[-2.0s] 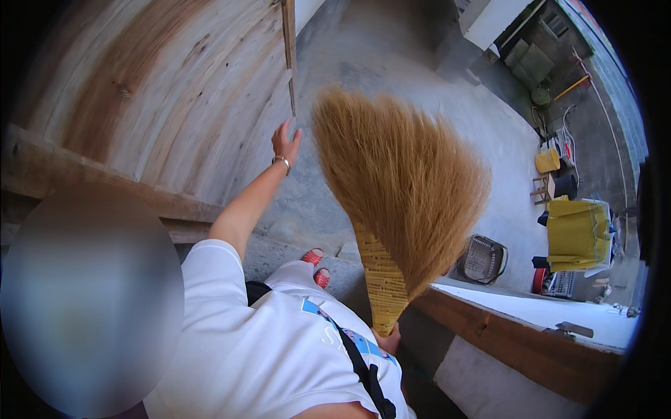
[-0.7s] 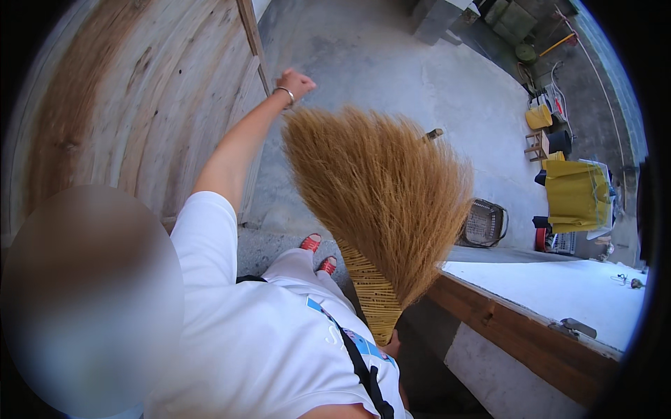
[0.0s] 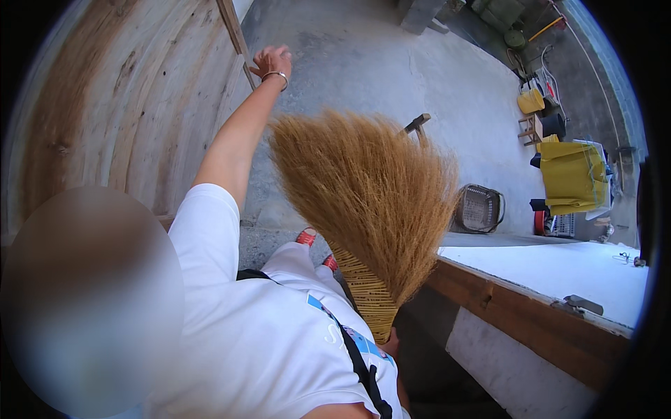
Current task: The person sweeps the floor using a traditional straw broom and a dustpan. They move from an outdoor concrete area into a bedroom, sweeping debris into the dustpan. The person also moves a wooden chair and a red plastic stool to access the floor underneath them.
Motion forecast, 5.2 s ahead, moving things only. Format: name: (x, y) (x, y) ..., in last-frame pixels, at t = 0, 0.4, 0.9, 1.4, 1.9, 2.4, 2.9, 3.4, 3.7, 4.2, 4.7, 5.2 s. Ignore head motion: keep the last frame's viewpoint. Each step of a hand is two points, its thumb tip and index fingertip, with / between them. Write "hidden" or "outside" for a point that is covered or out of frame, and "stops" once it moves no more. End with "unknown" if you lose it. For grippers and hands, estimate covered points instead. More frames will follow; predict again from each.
straw broom with yellow handle: (369, 272) (369, 277) (372, 282) (368, 285) (361, 276) (349, 262) (353, 283) (313, 340) (305, 365) (342, 306) (330, 342) (319, 407)
left hand: (298, 57)/(281, 45) (344, 109)/(341, 106) (301, 69)/(300, 70) (265, 57)/(265, 64) (274, 139)/(272, 122) (243, 270)/(240, 258) (260, 353)/(253, 344) (280, 382)/(274, 375) (286, 399)/(281, 395) (325, 407)/(319, 403) (358, 401)/(352, 398) (364, 408)/(357, 405)
right hand: (370, 337)/(384, 329) (369, 337)/(382, 330) (372, 344)/(383, 335) (371, 348)/(384, 339) (366, 337)/(378, 327) (370, 310)/(370, 308) (365, 314)/(366, 308) (339, 360)/(340, 357) (342, 383)/(344, 375) (364, 317)/(368, 311) (357, 346)/(361, 344) (339, 404)/(342, 400)

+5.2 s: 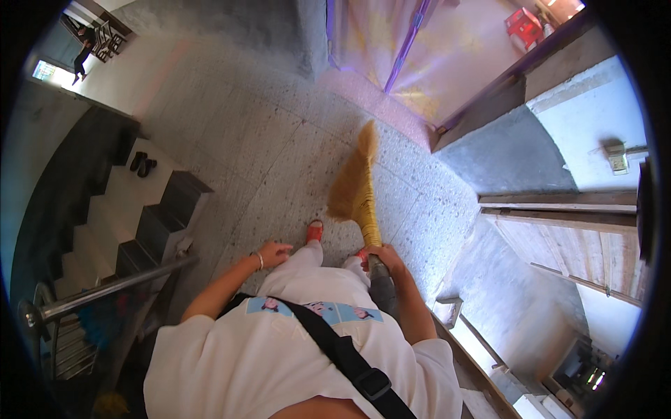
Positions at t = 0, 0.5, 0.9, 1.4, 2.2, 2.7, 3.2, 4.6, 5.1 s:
straw broom with yellow handle: (367, 215) (391, 188) (425, 172) (443, 138) (435, 65) (462, 42) (482, 22) (579, 78) (579, 92)
purple mesh door curtain: (409, 47) (409, 47) (409, 47) (409, 47) outside (534, 29) (565, 71) hidden hidden
left hand: (287, 258)/(291, 248) (289, 216)/(295, 207) (376, 104)/(382, 91) (444, 17)/outside outside (553, 19)/(560, 21) (550, 26)/(562, 37) (525, 41)/(526, 44) (534, 50)/(533, 54)
right hand: (368, 249)/(368, 253) (383, 234)/(394, 235) (417, 221)/(424, 223) (444, 191)/(454, 194) (439, 83)/(447, 99) (465, 54)/(470, 65) (481, 25)/(482, 34) (569, 73)/(567, 75) (571, 83)/(567, 82)

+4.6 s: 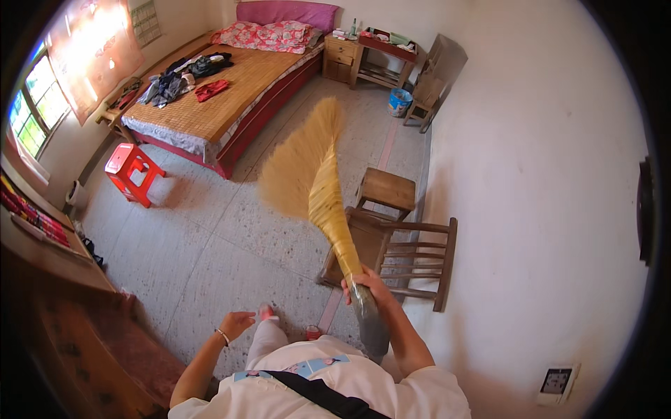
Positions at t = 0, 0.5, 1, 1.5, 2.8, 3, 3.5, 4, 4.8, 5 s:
straw broom with yellow handle: (330, 215) (310, 177) (351, 139) (398, 134) (394, 120) (388, 102) (388, 101) (384, 90) (370, 79) (356, 80)
left hand: (253, 321)/(254, 314) (232, 262)/(235, 258) (231, 232)/(228, 237) (260, 169)/(255, 181) (321, 73)/(318, 78) (354, 56)/(354, 60) (389, 35)/(392, 37) (384, 37)/(383, 37) (333, 40)/(336, 41) (331, 38)/(333, 42)
right hand: (356, 278)/(347, 271) (315, 215)/(306, 218) (339, 167)/(338, 172) (385, 150)/(393, 153) (385, 127)/(390, 132) (394, 112)/(396, 116) (388, 111)/(393, 114) (390, 102)/(391, 102) (365, 85)/(370, 88) (362, 87)/(367, 87)

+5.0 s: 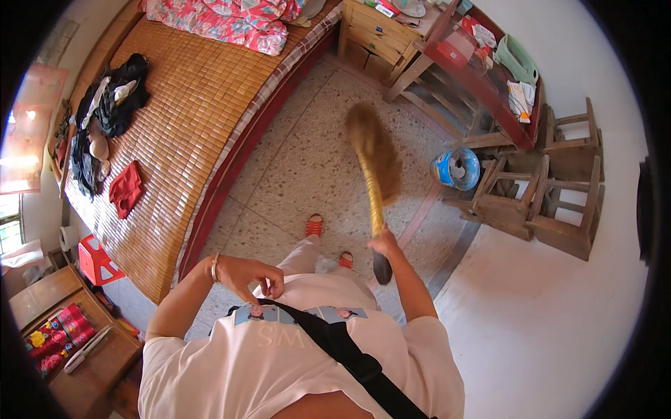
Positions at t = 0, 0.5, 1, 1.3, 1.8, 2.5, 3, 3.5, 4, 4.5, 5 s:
straw broom with yellow handle: (373, 189) (375, 136) (340, 153) (328, 191) (365, 137) (281, 269) (313, 287) (349, 249) (294, 345) (295, 335) (263, 335)
left hand: (264, 308)/(278, 296) (311, 263)/(313, 254) (351, 281)/(352, 271) (360, 281)/(358, 272) (366, 313)/(360, 309) (380, 354)/(375, 352) (366, 349)/(362, 345) (369, 346)/(364, 342) (389, 357)/(384, 356) (413, 377)/(411, 382) (412, 342)/(410, 342)
right hand: (371, 242)/(387, 220) (393, 194)/(404, 164) (372, 188)/(366, 166) (393, 202)/(372, 182) (402, 172)/(396, 145) (323, 278)/(310, 262) (389, 276)/(366, 260) (361, 267)/(364, 263) (315, 343)/(317, 338) (310, 338)/(312, 335) (286, 328)/(285, 321)

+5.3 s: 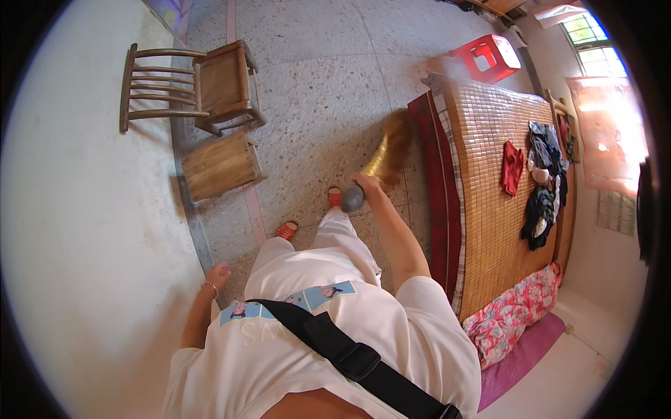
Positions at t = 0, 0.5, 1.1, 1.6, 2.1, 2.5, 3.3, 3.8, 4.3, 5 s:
straw broom with yellow handle: (377, 159) (384, 124) (370, 189) (333, 365) (312, 315) (311, 332) (325, 274) (372, 207) (387, 143) (383, 143)
left hand: (230, 273)/(227, 268) (297, 264)/(293, 256) (335, 309)/(329, 305) (383, 337)/(377, 334) (416, 321)/(410, 319) (412, 319)/(407, 316) (380, 324)/(374, 320) (363, 317)/(358, 314) (349, 295)/(345, 291) (333, 278)/(327, 274)
right hand: (351, 180)/(355, 181) (387, 157)/(387, 158) (390, 191)/(386, 203) (349, 360)/(357, 356) (339, 313)/(338, 307) (337, 328)/(334, 322) (369, 274)/(356, 262) (425, 209)/(415, 201) (422, 166)/(419, 160) (413, 171)/(412, 163)

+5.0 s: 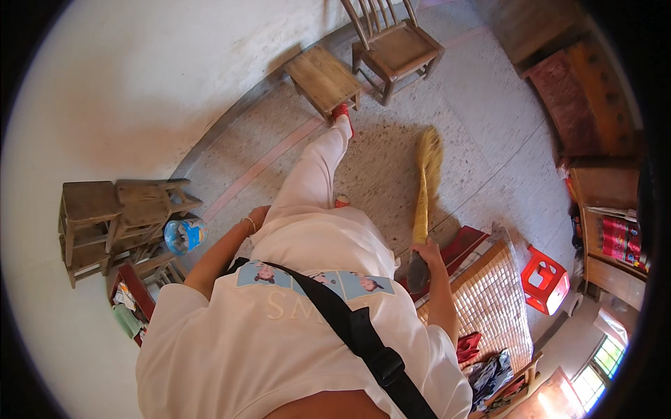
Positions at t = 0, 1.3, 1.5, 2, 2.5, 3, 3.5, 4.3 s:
straw broom with yellow handle: (424, 204) (343, 175) (337, 163) (319, 132) (346, 95) (374, 158) (421, 193) (450, 181)
left hand: (276, 217)/(277, 211) (245, 281)/(247, 276) (252, 286)/(253, 281) (266, 264)/(268, 259) (266, 249)/(267, 243) (269, 220)/(273, 217) (301, 153)/(306, 149) outside
right hand: (412, 246)/(419, 243) (381, 231)/(381, 205) (374, 192)/(370, 182) (330, 173)/(334, 163) (341, 122)/(343, 122) (396, 197)/(393, 192) (425, 253)/(438, 234) (426, 184)/(425, 190)

